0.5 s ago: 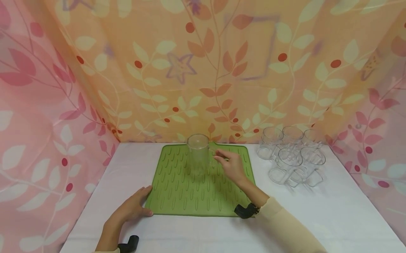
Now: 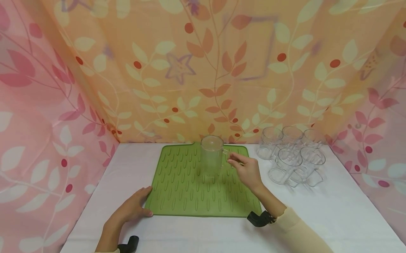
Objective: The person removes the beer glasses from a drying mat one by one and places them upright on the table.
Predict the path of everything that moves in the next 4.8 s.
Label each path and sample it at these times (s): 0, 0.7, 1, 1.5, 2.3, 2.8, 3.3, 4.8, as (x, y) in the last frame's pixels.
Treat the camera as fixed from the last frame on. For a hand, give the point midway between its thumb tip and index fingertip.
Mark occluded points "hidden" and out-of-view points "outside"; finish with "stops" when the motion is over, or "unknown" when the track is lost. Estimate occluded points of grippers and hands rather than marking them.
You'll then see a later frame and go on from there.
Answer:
clear glass beer mug: (212, 157) (219, 161) (219, 161) (220, 161) (220, 160) (218, 158) (218, 157) (211, 165)
right hand: (228, 158) (236, 163) (236, 164) (236, 163) (237, 163) (235, 164) (236, 166) (228, 174)

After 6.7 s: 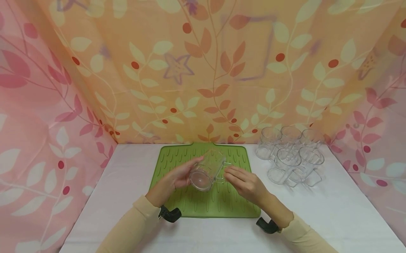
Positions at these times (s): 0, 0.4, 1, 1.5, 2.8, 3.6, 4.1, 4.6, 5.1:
clear glass beer mug: (207, 170) (209, 172) (209, 173) (210, 175) (212, 178) stops
left hand: (204, 162) (205, 163) (206, 170) (208, 174) (208, 176) stops
right hand: (225, 178) (225, 181) (226, 182) (231, 176) (232, 170) stops

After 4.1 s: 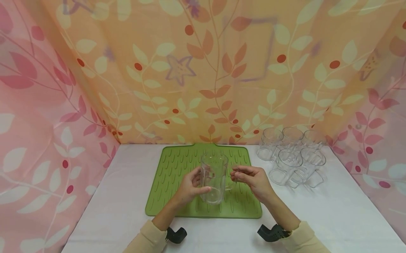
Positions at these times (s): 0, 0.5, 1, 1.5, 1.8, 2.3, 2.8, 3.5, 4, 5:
clear glass beer mug: (214, 179) (213, 178) (213, 178) (213, 178) (213, 177) (219, 170) (227, 164) (238, 157) (250, 148) (287, 138)
left hand: (210, 177) (209, 178) (209, 178) (209, 178) (209, 177) (207, 176) (200, 175) (187, 178) (179, 180) (161, 186)
right hand: (234, 172) (233, 170) (233, 171) (233, 171) (233, 171) (239, 167) (249, 162) (259, 157) (271, 151) (312, 142)

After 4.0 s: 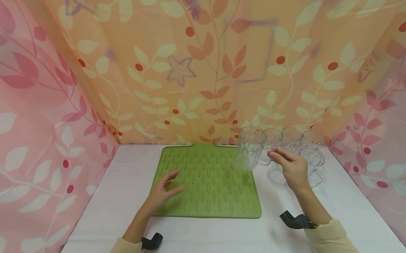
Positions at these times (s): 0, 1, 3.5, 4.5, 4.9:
clear glass beer mug: (250, 148) (286, 138) hidden (330, 171) (329, 171)
left hand: (179, 180) (161, 186) (153, 203) stops
right hand: (271, 152) (310, 143) unknown

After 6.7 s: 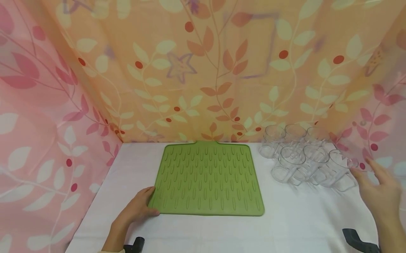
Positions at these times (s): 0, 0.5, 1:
right hand: (362, 162) (315, 157) (279, 157)

